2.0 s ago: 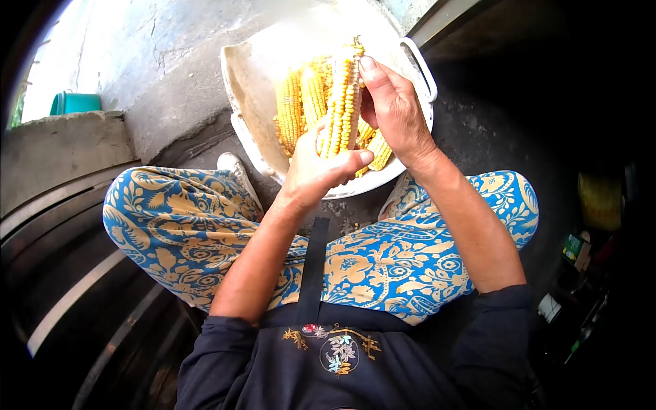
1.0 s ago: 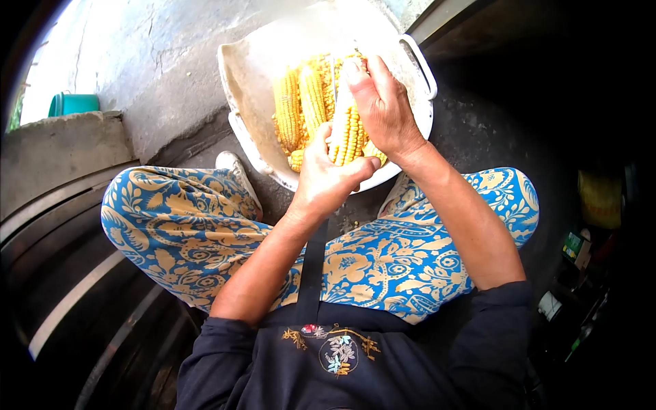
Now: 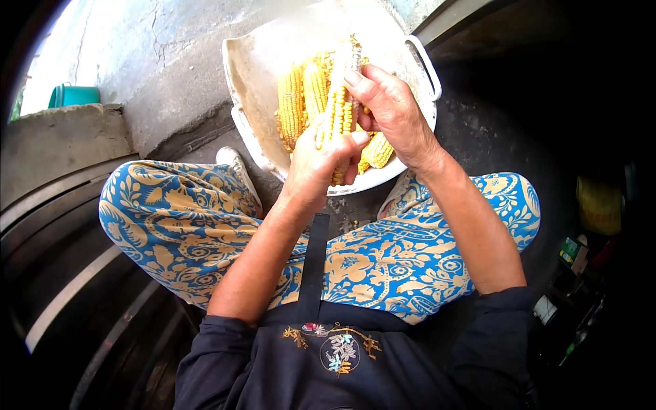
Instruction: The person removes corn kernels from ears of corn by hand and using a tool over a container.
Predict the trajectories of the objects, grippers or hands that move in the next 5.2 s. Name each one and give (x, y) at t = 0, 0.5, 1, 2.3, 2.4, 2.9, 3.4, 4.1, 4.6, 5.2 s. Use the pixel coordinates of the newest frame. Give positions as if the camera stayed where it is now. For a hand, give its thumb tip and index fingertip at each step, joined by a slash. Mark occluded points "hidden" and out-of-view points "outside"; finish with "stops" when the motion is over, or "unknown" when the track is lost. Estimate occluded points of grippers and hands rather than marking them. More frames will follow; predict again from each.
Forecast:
ear of corn, pale cob: (342, 111) (344, 109) (350, 113) (345, 112) (347, 113) (347, 110) (317, 94) (301, 142) (300, 140) (294, 130)
left hand: (361, 133)/(360, 130) (360, 153)/(355, 136) (365, 150)/(347, 126) (360, 158)/(353, 138) (358, 161)/(350, 139) (357, 125)/(355, 130) (307, 98)/(318, 91) (228, 80)/(253, 113) (234, 77)/(260, 113) (219, 85)/(249, 107)
right hand: (352, 77)/(338, 88) (342, 94)/(332, 96) (352, 88)/(342, 100) (337, 115)/(333, 108) (335, 120)/(332, 108) (356, 78)/(337, 97) (326, 102)/(325, 118) (333, 113)/(318, 147) (318, 122)/(312, 141) (306, 133)/(317, 130)

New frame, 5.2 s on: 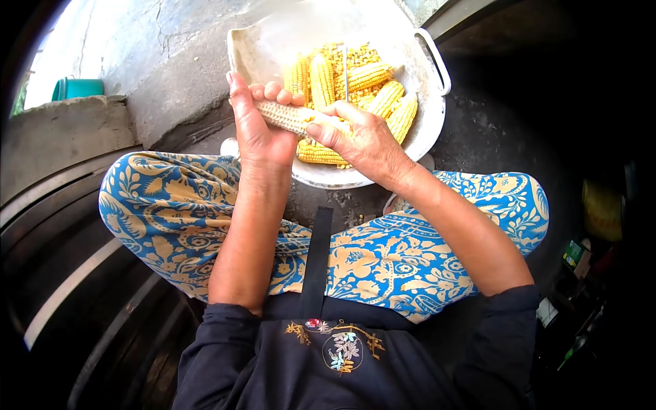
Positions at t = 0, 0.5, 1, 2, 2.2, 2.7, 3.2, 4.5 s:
ear of corn, pale cob: (299, 121) (305, 132) (297, 126) (302, 132) (313, 139) (312, 141) (296, 124) hidden
left hand: (223, 74)/(254, 97) (227, 66)/(257, 103) (236, 65)/(261, 103) (252, 77)/(269, 105) (256, 78)/(270, 109) (237, 68)/(256, 104) (239, 75)/(256, 98) unknown
right hand: (312, 124)/(324, 122) (335, 107)/(324, 134) (309, 120)/(319, 126) (324, 118)/(322, 130) (327, 119)/(312, 138) (318, 112)/(310, 139) (314, 138)/(327, 121) (366, 174)/(377, 158)

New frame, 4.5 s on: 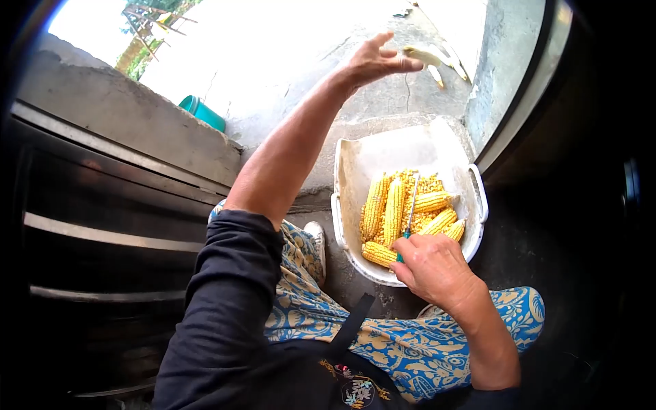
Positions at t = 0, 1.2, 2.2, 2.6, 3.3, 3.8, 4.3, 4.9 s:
left hand: (420, 68)/(389, 37) (306, 149)/(300, 150) (382, 310)/(389, 310) (392, 319)/(393, 316) (364, 303)/(367, 300) (309, 216)/(311, 208) (254, 160)/(254, 151) (203, 155)/(203, 148)
right hand: (397, 265)/(407, 258) (388, 297)/(391, 291) (409, 338)/(412, 330) (430, 340)/(439, 324) (436, 359)/(436, 359) (406, 358)/(411, 362) (410, 345)/(413, 345) (400, 331)/(403, 333)

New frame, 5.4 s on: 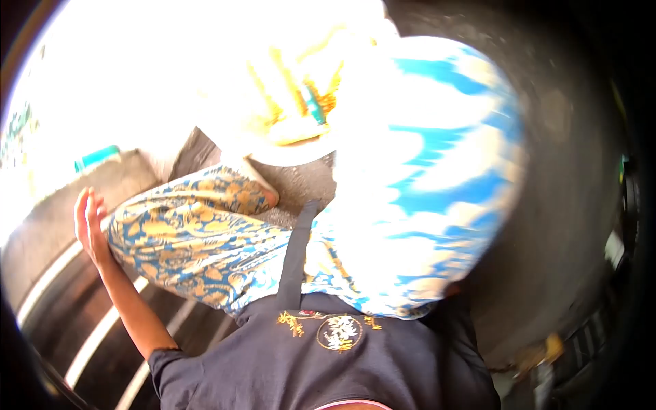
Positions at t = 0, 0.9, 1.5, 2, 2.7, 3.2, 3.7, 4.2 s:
yellow ear of corn: (256, 94) (256, 94) (256, 94) (256, 94) (256, 94) (262, 76) (261, 71) (236, 62)
green-handled screwdriver: (305, 90) (305, 90) (305, 90) (303, 71) (289, 66) (296, 62) (295, 63) (300, 69)
left hand: (89, 201)/(87, 190) (77, 253)/(77, 237) (83, 240)/(83, 223) (85, 230)/(80, 209) (105, 195)/(96, 177) (260, 66)/(239, 69) (271, 73)/(264, 70) (208, 54)/(243, 42)
right hand: (419, 175)/(410, 186) (503, 25)/(505, 29) (311, 76)/(317, 74) (315, 115)/(316, 102) (310, 97)/(310, 71) (311, 92)/(317, 72) (310, 91)/(317, 72) (315, 94)/(322, 81)

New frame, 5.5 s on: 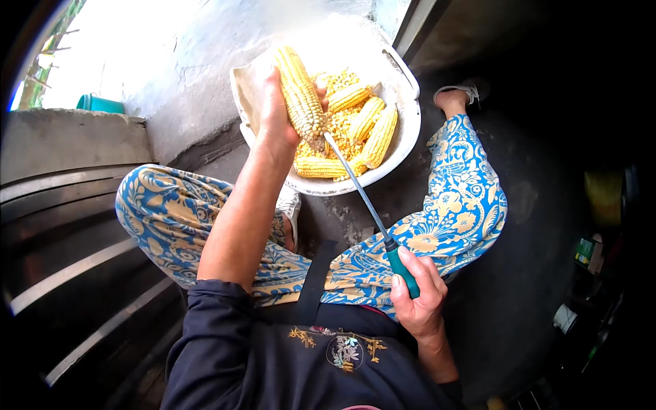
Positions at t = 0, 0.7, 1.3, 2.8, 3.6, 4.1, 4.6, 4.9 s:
yellow ear of corn: (300, 95) (294, 120) (298, 123) (298, 117) (314, 111) (298, 101) (302, 113) (302, 123)
green-handled screwdriver: (377, 220) (352, 226) (335, 229) (323, 203) (351, 199) (346, 213) (327, 215) (316, 206)
left hand: (271, 68)/(305, 78) (266, 95)/(303, 103) (272, 97)/(305, 101) (274, 95)/(303, 101) (294, 85)/(320, 92) (281, 66)/(307, 73) (277, 69)/(311, 79) (275, 81)/(306, 93)
right hand: (400, 278)/(405, 251) (379, 284)/(385, 254) (353, 295)/(359, 264) (331, 259)/(334, 228) (366, 250)/(373, 218) (364, 273)/(368, 245) (331, 280)/(335, 249) (319, 266)/(322, 231)

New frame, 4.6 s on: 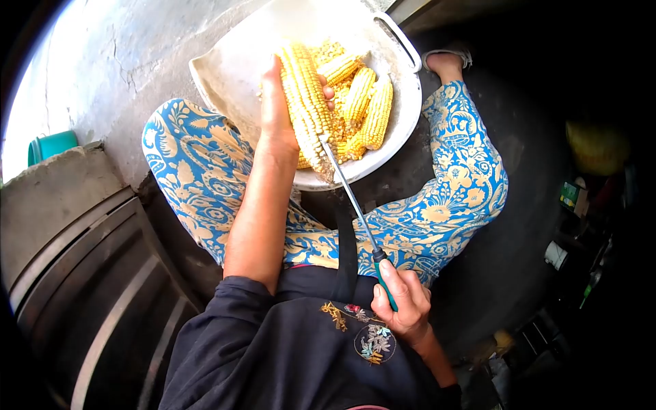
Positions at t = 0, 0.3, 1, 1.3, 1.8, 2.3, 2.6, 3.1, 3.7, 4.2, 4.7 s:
yellow ear of corn: (306, 108) (303, 115) (291, 123) (283, 121) (282, 121) (283, 123) (282, 123) (305, 126) (326, 128) (340, 139) (326, 122)
green-handled screwdriver: (365, 228) (354, 221) (342, 184) (334, 170) (330, 160) (331, 139) (333, 133) (364, 101) (351, 118) hidden hidden
left hand: (269, 58)/(311, 64) (266, 71)/(300, 78) (253, 81)/(279, 78) (244, 76)/(276, 76) (242, 81)/(274, 80) (247, 83)/(276, 87) (260, 81)/(285, 76) (280, 85)/(313, 90) (302, 78)/(337, 82) (313, 88)/(349, 95) (265, 71)/(288, 60)
right hand: (378, 286)/(383, 262) (366, 277)/(368, 249) (367, 233)/(358, 203) (355, 212)/(356, 179) (347, 206)/(345, 175) (348, 168)/(346, 136) (345, 159)/(337, 136) (367, 117)/(367, 97) (366, 139)/(369, 130) (339, 155)/(351, 130) (354, 129)/(344, 118)

